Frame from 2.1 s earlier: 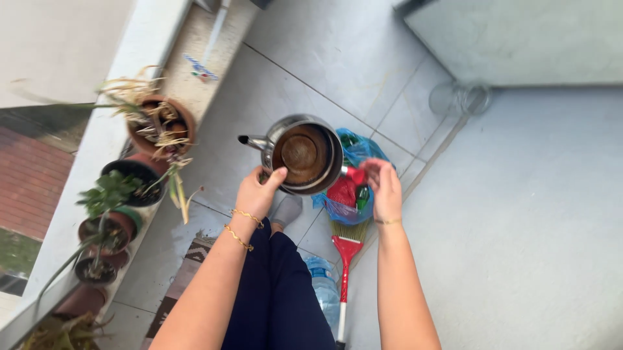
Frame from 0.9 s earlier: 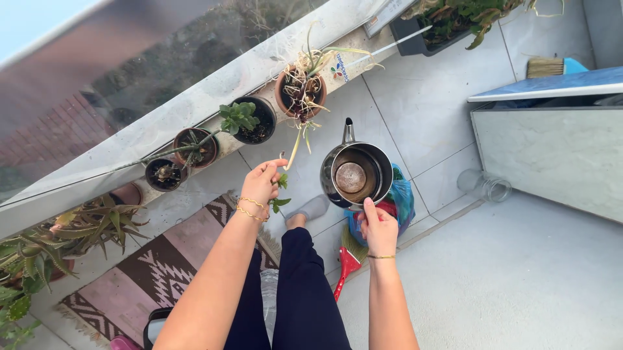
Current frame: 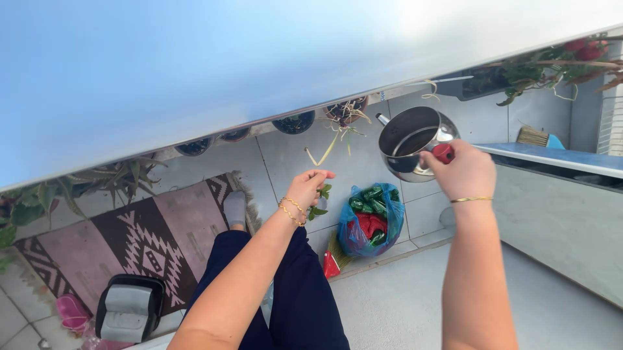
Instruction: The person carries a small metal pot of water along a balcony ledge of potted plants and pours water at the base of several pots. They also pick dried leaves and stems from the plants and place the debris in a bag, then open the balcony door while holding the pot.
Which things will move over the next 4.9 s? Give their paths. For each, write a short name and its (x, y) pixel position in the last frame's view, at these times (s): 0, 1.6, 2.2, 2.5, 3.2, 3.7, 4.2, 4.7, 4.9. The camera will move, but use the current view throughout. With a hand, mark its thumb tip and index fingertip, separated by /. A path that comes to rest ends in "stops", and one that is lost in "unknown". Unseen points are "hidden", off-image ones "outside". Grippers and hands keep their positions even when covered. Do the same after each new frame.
steel teapot with red handle: (418, 144) (407, 129) (410, 132) (373, 174) (329, 172) (315, 160) (319, 166) (327, 174) (330, 173)
bunch of green leaves: (319, 201) (302, 182) (300, 185) (290, 190) (271, 209) (260, 207) (261, 211) (272, 207) (275, 206)
left hand: (325, 173)/(332, 177) (295, 151)/(305, 152) (294, 162)/(305, 156) (282, 164)/(297, 160) (260, 168)/(272, 170) (246, 164)/(260, 169) (258, 168)/(270, 175) (272, 166)/(284, 174) (274, 164)/(286, 171)
right hand: (421, 154)/(444, 153) (415, 130)/(435, 121) (416, 150)/(445, 150) (386, 191)/(403, 195) (337, 184)/(353, 177) (319, 169)/(336, 159) (321, 174)/(339, 166) (327, 185)/(342, 177) (328, 185)/(345, 178)

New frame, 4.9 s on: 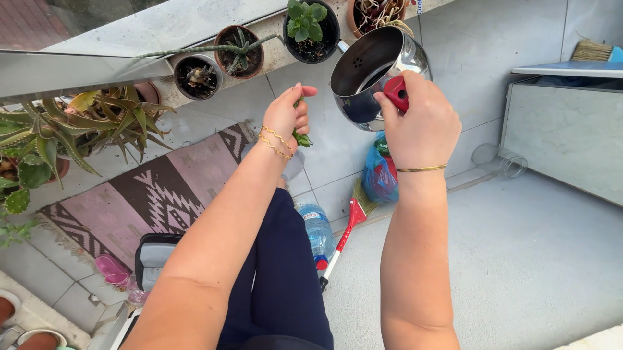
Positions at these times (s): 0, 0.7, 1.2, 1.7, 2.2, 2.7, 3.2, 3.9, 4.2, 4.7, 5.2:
steel teapot with red handle: (379, 78) (368, 89) (293, 123) (229, 127) (209, 121) (199, 132) (197, 150) (133, 171) (109, 165) (105, 162) (97, 187)
bunch of green leaves: (302, 139) (292, 147) (252, 173) (207, 202) (177, 200) (174, 197) (182, 188) (163, 211) (147, 214) (134, 217) (111, 232)
left hand: (297, 85)/(312, 93) (285, 95)/(300, 99) (235, 124)/(252, 125) (186, 156)/(201, 157) (153, 154)/(169, 154) (153, 150)/(168, 151) (160, 143)/(176, 143) (134, 168)/(148, 166) (113, 174)/(127, 169) (96, 178)/(109, 173) (65, 194)/(80, 188)
right hand: (376, 96)/(399, 82) (370, 108)/(394, 93) (306, 144)/(323, 126) (240, 144)/(242, 120) (220, 138)/(215, 105) (214, 142)/(214, 114) (214, 160)/(217, 138) (151, 184)/(144, 157) (123, 174)/(114, 149) (117, 167)/(109, 142) (123, 203)/(123, 179)

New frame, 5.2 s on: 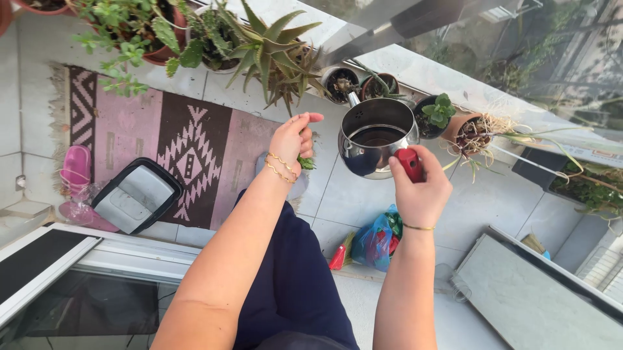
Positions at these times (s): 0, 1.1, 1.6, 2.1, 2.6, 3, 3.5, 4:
steel teapot with red handle: (378, 137) (262, 81) (193, 70) (132, 59) (56, 30) outside outside outside
bunch of green leaves: (306, 162) (211, 130) (180, 119) (149, 124) (110, 116) (75, 121) (65, 128) (15, 145)
left hand: (306, 116)/(318, 120) (210, 75)/(224, 81) (173, 67)/(187, 70) (135, 73)/(150, 74) (88, 63)/(105, 63) (46, 72)/(61, 69) (32, 84)/(45, 81) outside
right hand: (392, 159)/(410, 147) (275, 102)/(296, 76) (209, 94)/(222, 61) (151, 84)/(156, 48) (82, 54)/(74, 13) outside (14, 49)/outside (5, 77)/(0, 39)

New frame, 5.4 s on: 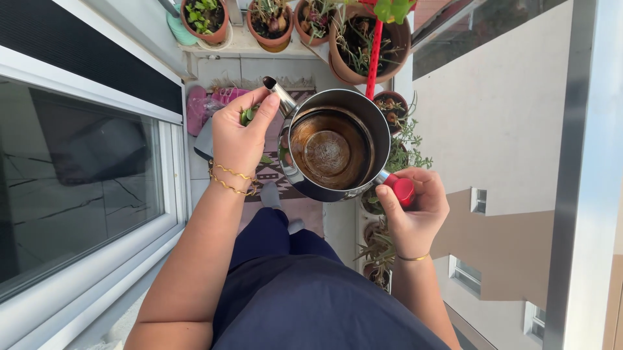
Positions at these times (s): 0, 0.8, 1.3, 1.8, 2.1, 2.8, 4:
steel teapot with red handle: (335, 145) (245, 99) (206, 108) (215, 77) (166, 83) (112, 134) outside
bunch of green leaves: (248, 115) (102, 126) (73, 149) (89, 102) (13, 134) hidden outside
white-framed glass balcony door: (78, 185) (78, 185) (78, 185) (78, 185) (78, 185) (78, 185) outside
left hand: (274, 98)/(273, 88) (119, 89)/(118, 70) (81, 107)/(112, 111) (100, 61)/(130, 59) (26, 86)/(53, 85) (33, 190)/(105, 175) outside
right hand: (380, 186)/(402, 176) (331, 94)/(348, 94) (296, 88)/(311, 81) (307, 59)/(324, 51) (268, 46)/(282, 33) (178, 79)/(188, 67) outside

